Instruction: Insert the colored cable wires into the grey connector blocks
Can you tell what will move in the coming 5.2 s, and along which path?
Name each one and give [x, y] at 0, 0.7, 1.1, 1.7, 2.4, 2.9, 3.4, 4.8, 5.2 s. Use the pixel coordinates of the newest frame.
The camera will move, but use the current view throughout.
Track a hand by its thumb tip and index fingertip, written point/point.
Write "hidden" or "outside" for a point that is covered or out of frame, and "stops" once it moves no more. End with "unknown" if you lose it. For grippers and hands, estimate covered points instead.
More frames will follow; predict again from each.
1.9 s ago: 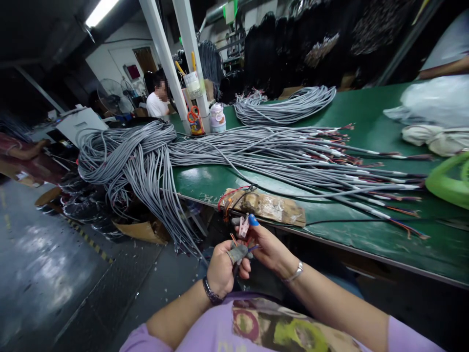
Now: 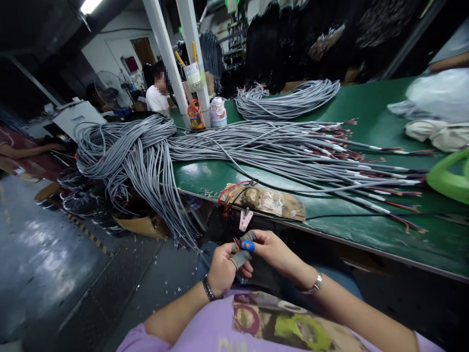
grey cable with colored wire ends: [238, 247] [235, 239] [236, 237] [233, 241] [232, 238] [231, 242] [230, 235] [234, 247] [229, 244]
left hand: [249, 249]/[248, 256] [244, 239]/[244, 248] [245, 238]/[245, 246] [241, 242]/[242, 249] [239, 238]/[241, 245] [238, 242]/[239, 250] [236, 235]/[238, 243] [246, 246]/[247, 253] [237, 245]/[240, 253]
right hand: [242, 244]/[245, 248] [248, 214]/[243, 227] [253, 210]/[241, 220] [251, 210]/[244, 219] [250, 213]/[243, 219] [252, 215]/[242, 229] [250, 211]/[242, 220] [246, 244]/[248, 248] [237, 241]/[241, 247]

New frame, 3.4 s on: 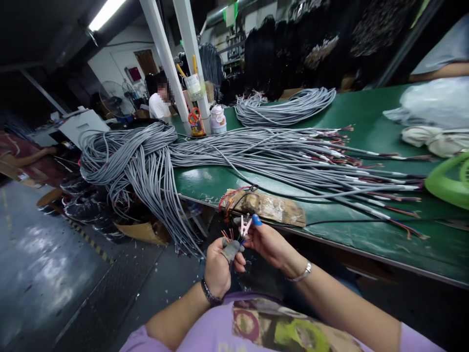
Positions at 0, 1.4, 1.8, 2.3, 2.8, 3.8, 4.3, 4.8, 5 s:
grey cable with colored wire ends: [230, 242] [234, 253] [230, 251] [224, 248] [223, 244] [234, 244] stops
left hand: [236, 241]/[239, 249] [247, 253]/[248, 260] [238, 251]/[240, 260] [230, 247]/[233, 254] [228, 243]/[231, 250] [243, 246]/[245, 255] [237, 240]/[241, 249] [239, 241]/[241, 248] [239, 244]/[242, 251]
right hand: [250, 217]/[242, 226] [247, 250]/[249, 255] [238, 247]/[241, 253] [235, 245]/[241, 249] [241, 253]/[245, 255] [254, 215]/[244, 224] [251, 220]/[248, 229] [250, 216]/[243, 223] [252, 216]/[243, 225]

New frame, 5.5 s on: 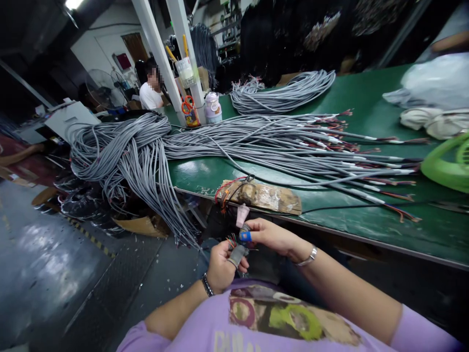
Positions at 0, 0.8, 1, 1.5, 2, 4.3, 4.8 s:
grey cable with colored wire ends: [234, 243] [225, 230] [226, 229] [227, 234] [229, 232] [227, 236] [230, 232]
left hand: [246, 245]/[245, 254] [233, 230]/[235, 235] [234, 231]/[236, 236] [235, 234]/[237, 241] [238, 235]/[243, 243] [235, 241]/[234, 250] [236, 237]/[236, 242]
right hand: [239, 238]/[246, 241] [246, 209]/[241, 223] [248, 206]/[236, 216] [249, 205]/[239, 214] [248, 207]/[241, 218] [250, 205]/[238, 214] [245, 208]/[238, 212]

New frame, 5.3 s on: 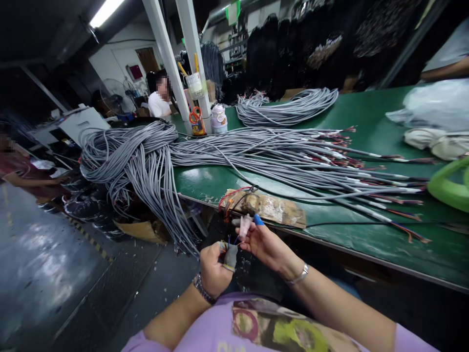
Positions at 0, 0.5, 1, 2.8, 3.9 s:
left hand: [233, 248]/[232, 256] [234, 240]/[234, 246] [237, 245]/[238, 249] [225, 207]/[228, 198] [252, 178]/[250, 170]
right hand: [251, 217]/[241, 225] [247, 221]/[243, 229] [248, 215]/[242, 220] [331, 223]/[323, 213] [331, 225]/[322, 223]

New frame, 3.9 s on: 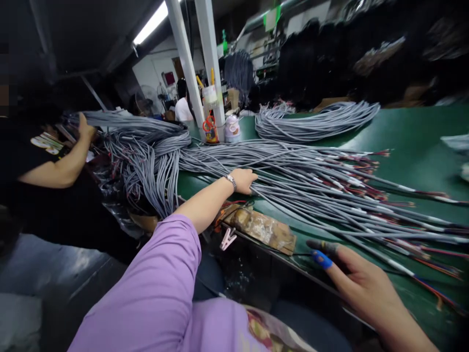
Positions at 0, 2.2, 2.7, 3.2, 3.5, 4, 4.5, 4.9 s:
bunch of grey cables: [267, 194] [232, 179] [216, 190] [214, 240] [208, 293] [225, 309] [204, 257] [223, 258]
left hand: [252, 191]/[252, 183] [230, 183]/[230, 173] [211, 194]/[211, 190] [197, 240]/[198, 235] [191, 274]/[195, 269] [205, 305]/[208, 289] unknown

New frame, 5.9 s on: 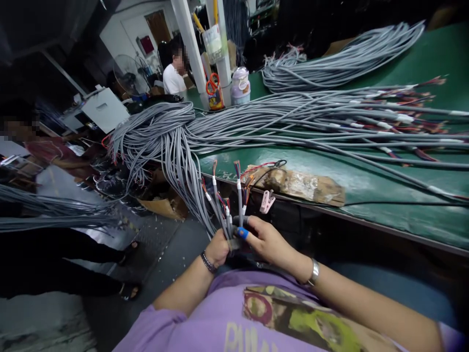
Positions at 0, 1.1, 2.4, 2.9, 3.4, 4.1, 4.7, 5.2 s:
bunch of grey cables: [229, 225] [223, 215] [232, 228] [229, 223] [233, 227] [235, 216] [239, 208] [238, 212]
left hand: [248, 241]/[248, 236] [245, 216]/[249, 214] [259, 235]/[260, 247] [254, 225]/[255, 236] [258, 230]/[258, 243] [263, 225]/[258, 232] [262, 222]/[257, 224] [265, 227]/[259, 232]
right hand: [239, 229]/[243, 235] [258, 256]/[255, 260] [262, 231]/[267, 237] [262, 228]/[264, 234] [260, 226]/[266, 233] [279, 200]/[273, 211] [274, 190]/[264, 202] [277, 194]/[265, 203]

